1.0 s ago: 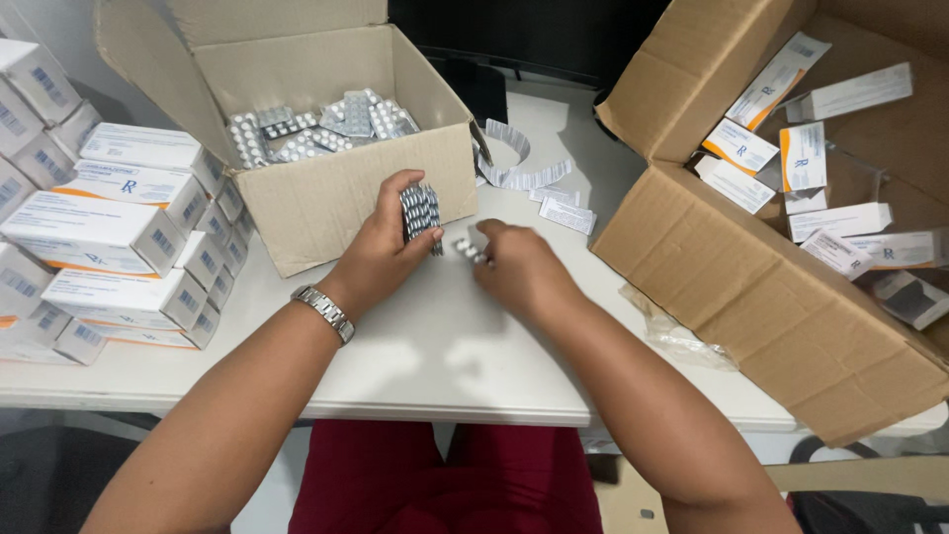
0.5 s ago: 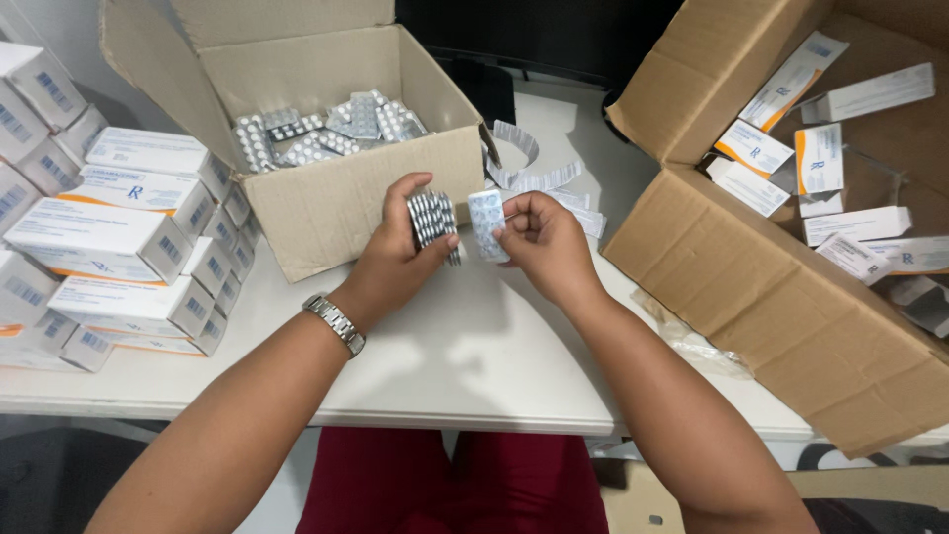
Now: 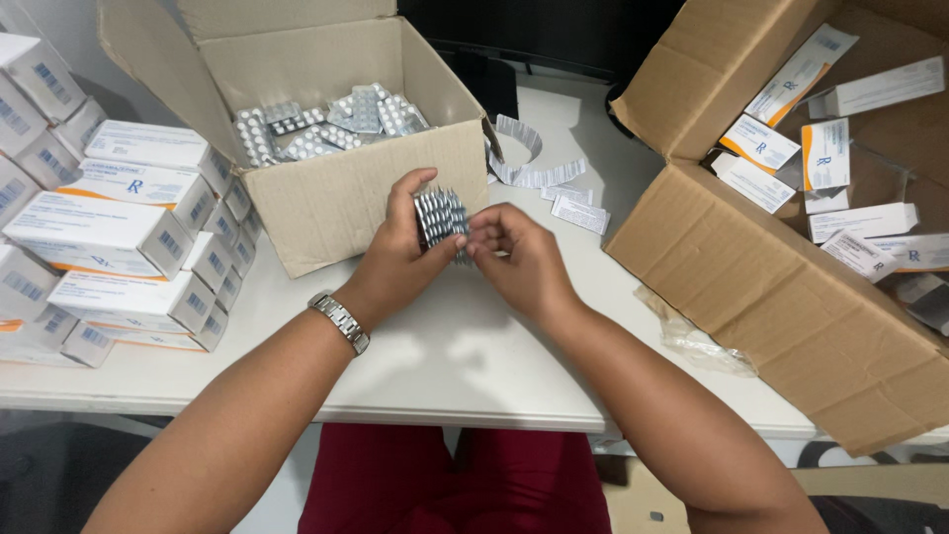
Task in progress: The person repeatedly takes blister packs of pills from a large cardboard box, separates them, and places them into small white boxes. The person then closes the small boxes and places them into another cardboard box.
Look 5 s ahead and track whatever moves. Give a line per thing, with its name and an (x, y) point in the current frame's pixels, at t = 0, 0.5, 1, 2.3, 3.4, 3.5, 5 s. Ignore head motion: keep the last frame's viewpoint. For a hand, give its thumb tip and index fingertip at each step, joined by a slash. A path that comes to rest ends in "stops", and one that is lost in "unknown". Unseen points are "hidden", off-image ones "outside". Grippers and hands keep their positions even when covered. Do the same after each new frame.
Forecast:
stack of silver blister packs: (439, 220) (456, 243) (455, 249) (461, 251) (465, 249) (468, 246) (499, 278)
left hand: (459, 243)/(432, 173) (471, 276)/(466, 198) (472, 283)/(467, 201) (472, 279)/(465, 203) (470, 280)/(463, 202) (469, 281)/(463, 193) (515, 306)/(518, 259)
right hand: (476, 249)/(474, 228) (479, 264)/(486, 252) (478, 261)/(475, 233) (474, 251)/(463, 227) (453, 260)/(464, 229) (449, 265)/(461, 220) (766, 182)/(858, 134)

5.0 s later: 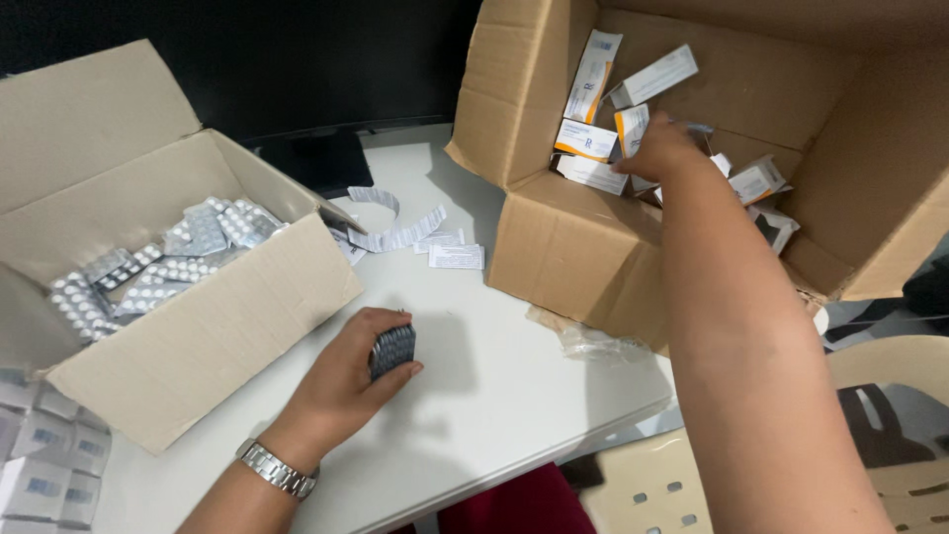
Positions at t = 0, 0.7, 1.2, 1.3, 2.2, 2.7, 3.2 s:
stack of silver blister packs: (391, 350) (346, 313) (261, 309) (275, 312) (256, 297) (266, 305) (236, 309)
small white and orange medicine box: (632, 129) (557, 73) (343, 356) (348, 367) (334, 368) (345, 362) (327, 359)
left hand: (416, 371)/(404, 324) (385, 328)/(337, 274) (309, 312)/(214, 280) (323, 317)/(233, 285) (302, 294)/(205, 263) (314, 300)/(228, 280) (287, 294)/(188, 277)
right hand: (602, 170)/(655, 110) (583, 60)/(577, 24) (348, 306)/(342, 330) (355, 314)/(348, 338) (330, 359)/(321, 311) (339, 352)/(331, 324) (330, 359)/(314, 315)

